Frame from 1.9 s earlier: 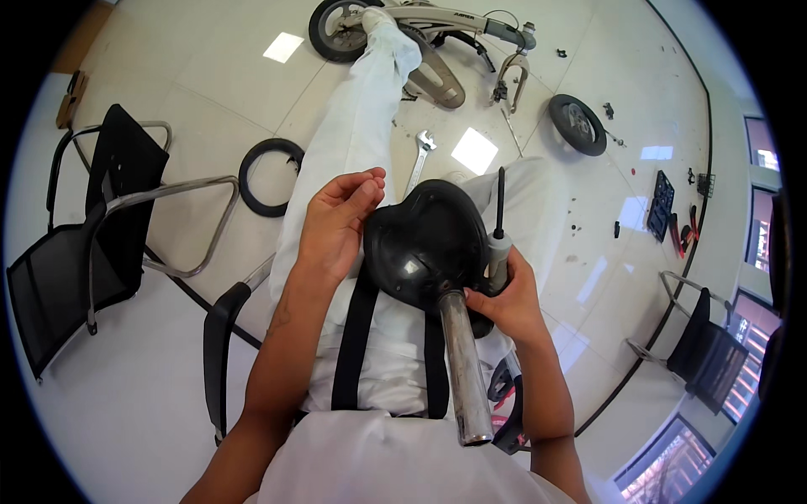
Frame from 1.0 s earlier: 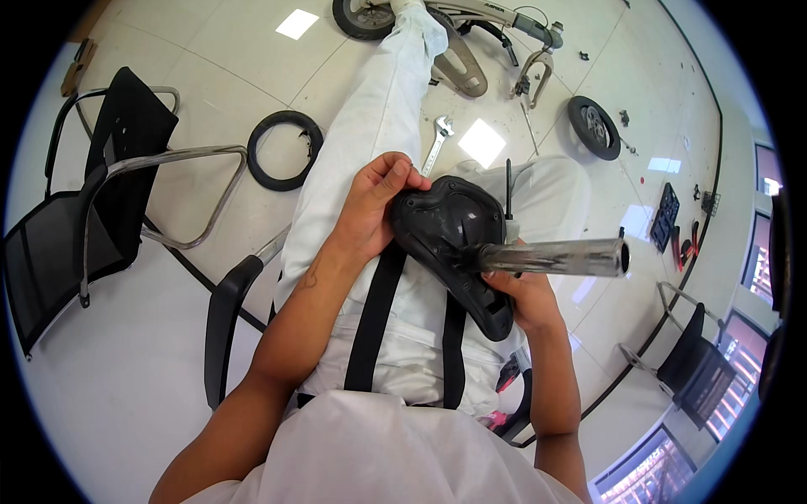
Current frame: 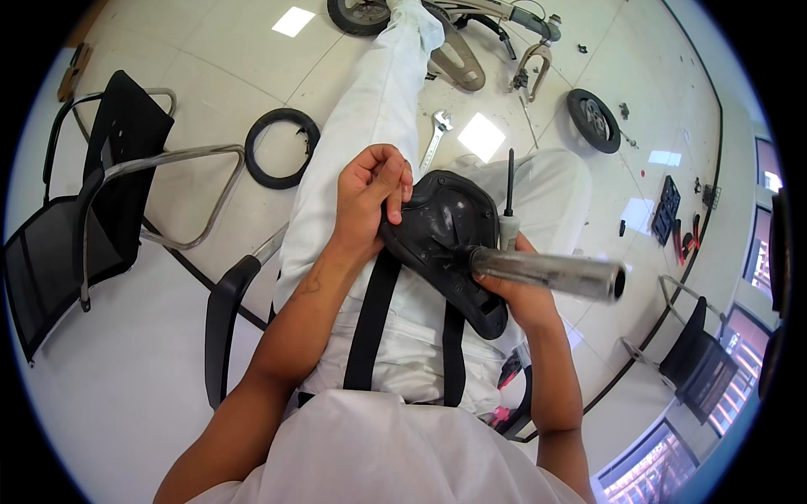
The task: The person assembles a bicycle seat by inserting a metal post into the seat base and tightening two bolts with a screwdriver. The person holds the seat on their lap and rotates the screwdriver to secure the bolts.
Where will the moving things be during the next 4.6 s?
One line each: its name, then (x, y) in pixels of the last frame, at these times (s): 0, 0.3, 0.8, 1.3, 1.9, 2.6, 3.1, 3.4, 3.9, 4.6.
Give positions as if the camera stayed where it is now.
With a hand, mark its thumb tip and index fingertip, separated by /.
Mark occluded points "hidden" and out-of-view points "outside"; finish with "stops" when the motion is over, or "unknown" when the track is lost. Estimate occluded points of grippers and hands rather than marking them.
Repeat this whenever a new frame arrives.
black bicycle seat with metal post: (451, 248) (447, 249) (438, 277) stops
gray-handled screwdriver: (508, 223) (517, 229) (504, 237) (509, 238) (516, 233) (514, 242) stops
left hand: (392, 157)/(401, 159) (389, 159)/(396, 146) (412, 193)/(420, 182) (422, 193)/(424, 181) (409, 197)/(405, 185) (412, 206)/(401, 190) (416, 203)/(404, 189) (414, 203)/(405, 189) stops
right hand: (475, 267)/(481, 234) (485, 276)/(494, 235) (513, 254)/(488, 240) (515, 275)/(522, 233) (547, 277)/(560, 243) (560, 273)/(561, 244) (561, 274)/(562, 243) (558, 278)/(564, 246) (576, 263)/(563, 243) (547, 286)/(567, 246)

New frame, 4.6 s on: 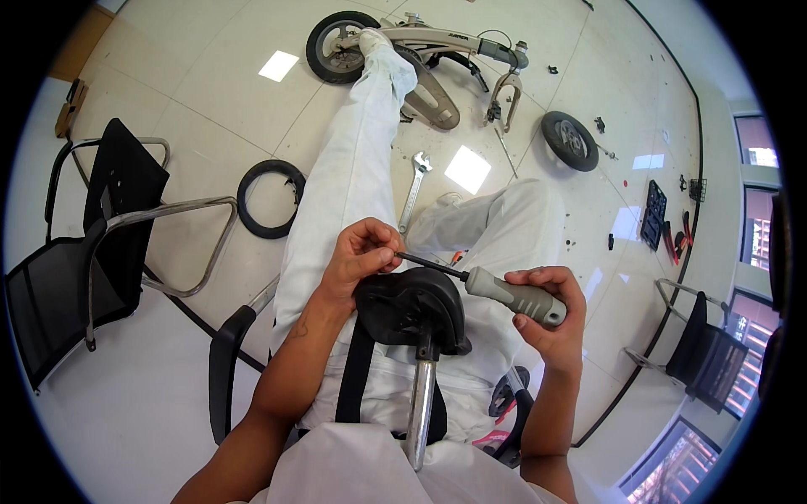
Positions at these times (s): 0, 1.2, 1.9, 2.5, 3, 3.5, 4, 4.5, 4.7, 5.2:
black bicycle seat with metal post: (414, 316) (414, 316) (414, 313) (420, 297) (420, 291) stops
gray-handled screwdriver: (483, 283) (488, 266) (521, 303) (516, 325) (470, 321) (481, 314) stops
small screw: (396, 253) (397, 234) (417, 269) (404, 282) hidden hidden hidden hidden hidden hidden
left hand: (389, 254)/(385, 240) (392, 255)/(396, 220) (398, 290)/(415, 272) (402, 258)/(427, 241) (399, 256)/(424, 228) stops
right hand: (516, 317)/(533, 278) (532, 294)/(541, 272) (574, 336)/(580, 301) (575, 375)/(604, 330) (494, 338)/(529, 313) (507, 326)/(536, 303) (501, 328)/(532, 303) stops

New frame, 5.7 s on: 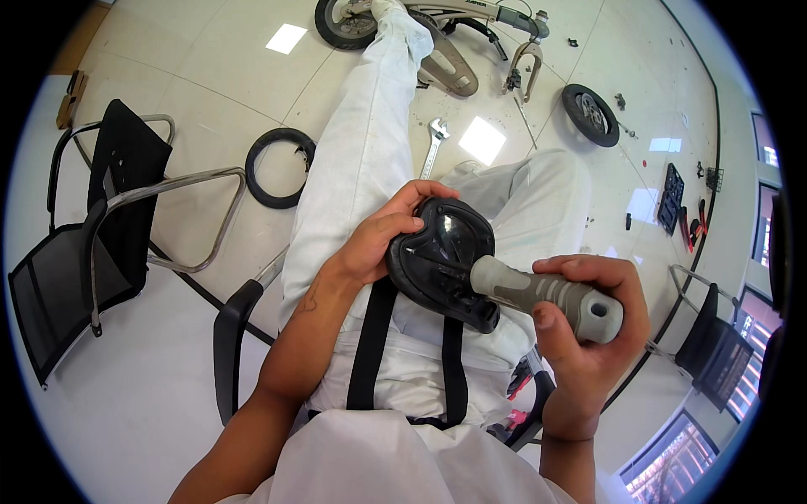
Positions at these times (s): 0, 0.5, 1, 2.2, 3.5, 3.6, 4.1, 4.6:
black bicycle seat with metal post: (444, 261) (446, 263) (446, 264) (431, 264) (440, 269) (442, 266) (442, 266) (426, 266)
gray-handled screwdriver: (512, 283) (511, 270) (488, 256) (511, 236) (504, 240) (513, 233) (506, 261) (509, 187)
right hand: (532, 308)/(574, 271) (560, 311)/(592, 241) (508, 232)/(555, 209) (503, 285)/(494, 159) (488, 264)/(515, 185) (493, 226)/(536, 190) (492, 288)/(523, 224) (465, 140)/(501, 136)

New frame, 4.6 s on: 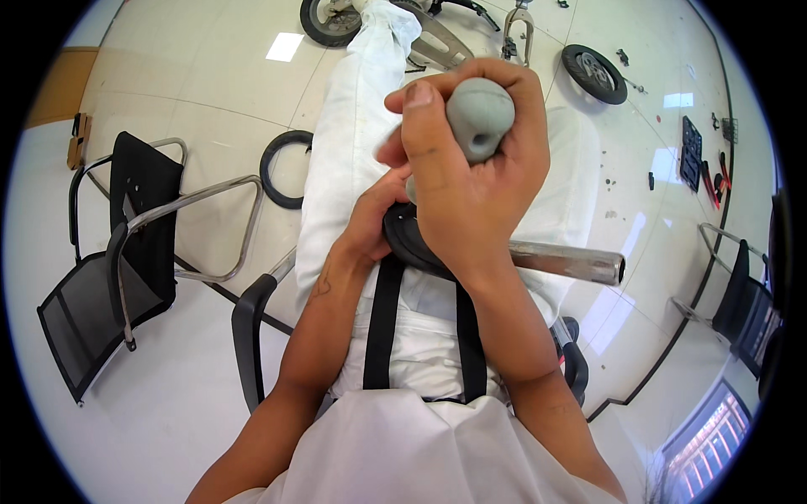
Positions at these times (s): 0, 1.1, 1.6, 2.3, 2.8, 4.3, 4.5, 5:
black bicycle seat with metal post: (429, 239) (439, 232) stops
gray-handled screwdriver: (469, 134) (463, 186) (469, 185) (454, 202) (458, 198) (459, 194) (472, 206) (454, 198)
right hand: (411, 95)/(448, 84) (508, 112)/(533, 107) (525, 146)/(550, 129) (554, 186)/(531, 110) (517, 158)/(532, 108) (527, 172)/(521, 126) (507, 139)/(528, 158) (503, 177)/(506, 138)

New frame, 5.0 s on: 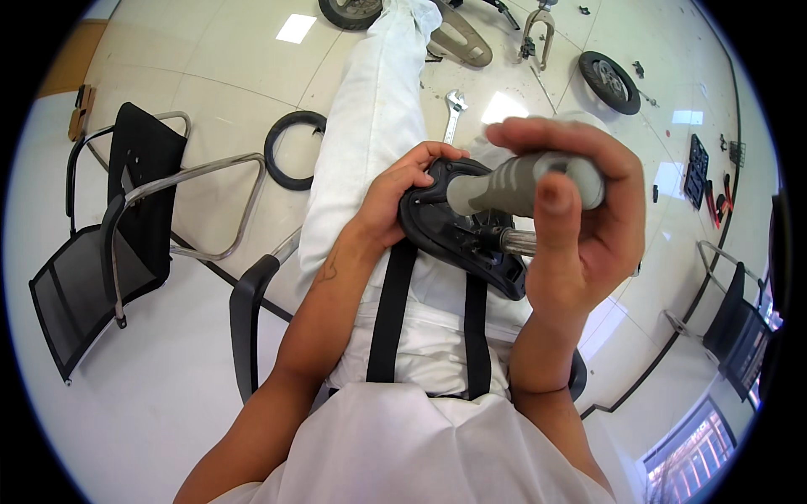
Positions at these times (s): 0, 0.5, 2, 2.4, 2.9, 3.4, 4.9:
gray-handled screwdriver: (498, 190) (498, 212) (502, 190) (501, 193) (502, 184) (504, 186) (505, 190)
right hand: (557, 175)/(551, 136) (576, 273)/(562, 147) (536, 188)/(561, 102) (504, 172)/(570, 126) (508, 184)/(554, 123) (518, 187)/(555, 125) (534, 198)/(565, 106)

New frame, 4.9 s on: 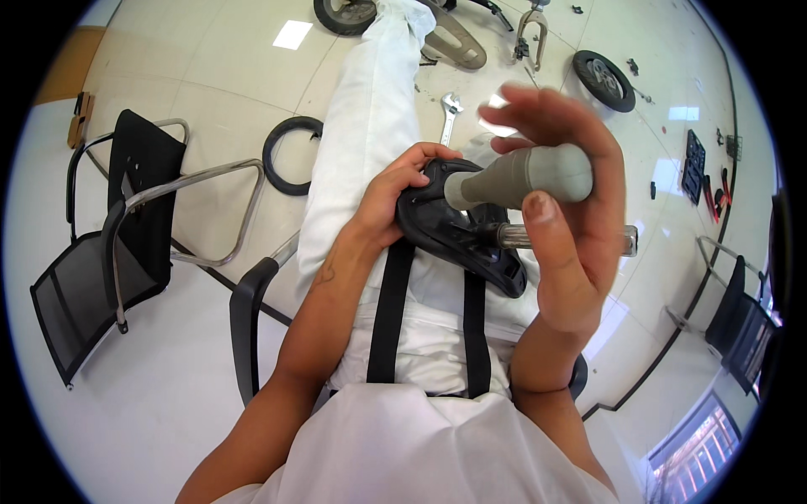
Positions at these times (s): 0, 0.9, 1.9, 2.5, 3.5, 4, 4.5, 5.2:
gray-handled screwdriver: (492, 184) (488, 188) (482, 169) (477, 170) (485, 172) (491, 178) (486, 186) (488, 189)
right hand: (520, 190)/(549, 101) (510, 153)/(549, 149) (524, 176)/(530, 97) (517, 171)/(535, 96) (526, 158)/(535, 85) (505, 146)/(552, 109) (502, 157)/(546, 123) (499, 156)/(554, 122)

